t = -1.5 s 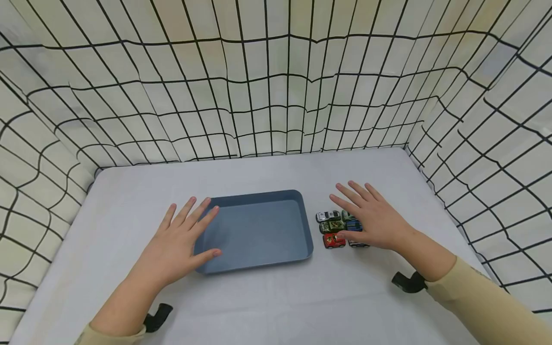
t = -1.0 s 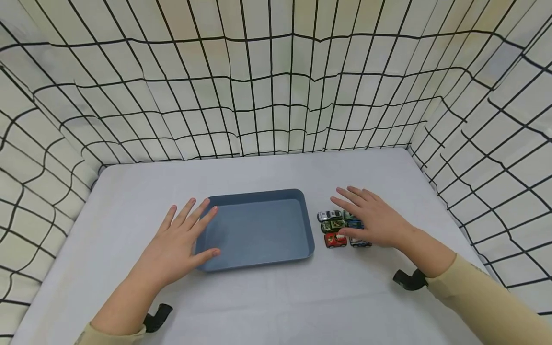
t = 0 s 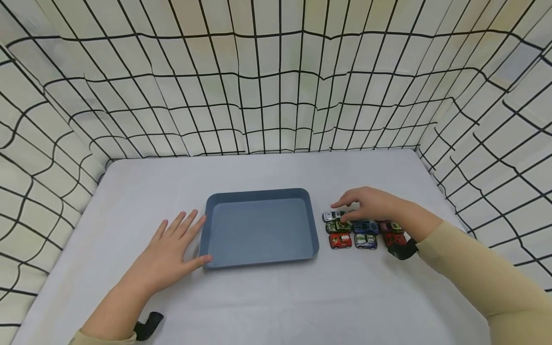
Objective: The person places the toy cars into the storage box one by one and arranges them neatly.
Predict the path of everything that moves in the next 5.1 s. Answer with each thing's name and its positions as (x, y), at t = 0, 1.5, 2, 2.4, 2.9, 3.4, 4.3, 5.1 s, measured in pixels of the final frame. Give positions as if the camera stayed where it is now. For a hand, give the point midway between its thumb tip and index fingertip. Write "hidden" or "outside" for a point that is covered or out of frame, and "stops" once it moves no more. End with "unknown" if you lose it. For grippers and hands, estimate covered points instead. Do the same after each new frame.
white toy police car: (334, 217) (333, 214) (331, 206) (325, 205) (294, 209) (253, 225) (233, 244) (233, 244)
right hand: (325, 215) (321, 214) (320, 206) (314, 204) (282, 208) (242, 223) (221, 243) (222, 236)

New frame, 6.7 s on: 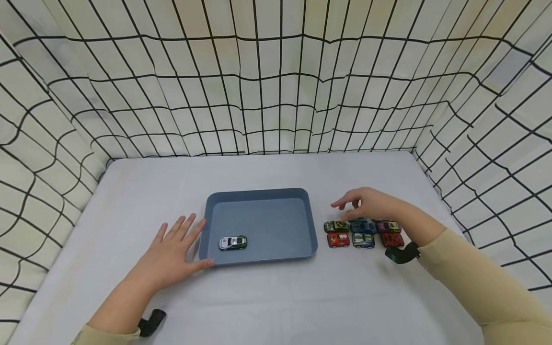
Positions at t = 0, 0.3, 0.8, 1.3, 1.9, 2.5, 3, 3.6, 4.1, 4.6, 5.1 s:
green camouflage toy car: (336, 226) (336, 226) (336, 226) (334, 224) (332, 214) (312, 206) (278, 209) (246, 217) (234, 224) stops
right hand: (326, 213) (324, 219) (324, 225) (322, 224) (321, 213) (301, 206) (266, 208) (235, 216) (223, 223) (220, 223) (221, 218)

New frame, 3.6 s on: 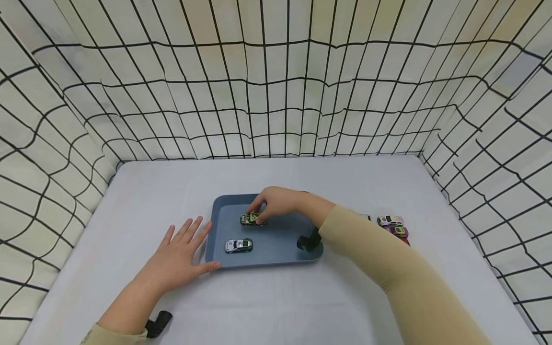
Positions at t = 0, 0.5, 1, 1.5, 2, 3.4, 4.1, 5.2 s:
green camouflage toy car: (252, 219) (240, 227) stops
right hand: (241, 218) (229, 226) (226, 225) (227, 220) (244, 210) (332, 227) (332, 241) (329, 240)

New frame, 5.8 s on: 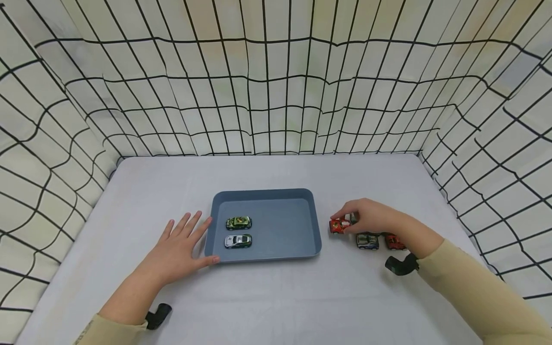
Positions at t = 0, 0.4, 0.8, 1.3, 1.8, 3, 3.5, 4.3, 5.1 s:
red toy car with white markings: (340, 225) (330, 213) (306, 203) (269, 203) (248, 205) (241, 207) stops
right hand: (327, 226) (317, 212) (294, 202) (256, 202) (236, 204) (228, 208) (237, 203) (313, 203) (346, 213)

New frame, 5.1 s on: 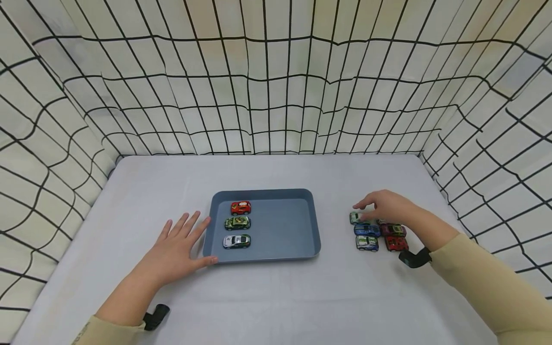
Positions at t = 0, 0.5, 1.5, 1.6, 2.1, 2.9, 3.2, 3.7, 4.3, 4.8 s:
pale green toy car: (360, 218) (360, 217) (350, 208) (346, 207) (310, 209) (271, 231) (268, 238) stops
right hand: (346, 214) (345, 217) (336, 207) (332, 206) (296, 210) (257, 231) (254, 238) (252, 239) (258, 230) (288, 220)

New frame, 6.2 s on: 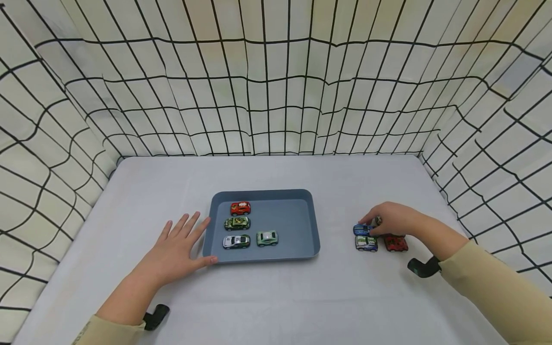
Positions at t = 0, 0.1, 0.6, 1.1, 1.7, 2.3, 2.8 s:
blue toy car: (365, 229) (365, 229) (364, 227) (358, 219) (333, 209) (294, 209) (273, 213)
right hand: (353, 229) (352, 229) (352, 227) (346, 219) (322, 210) (283, 209) (262, 212)

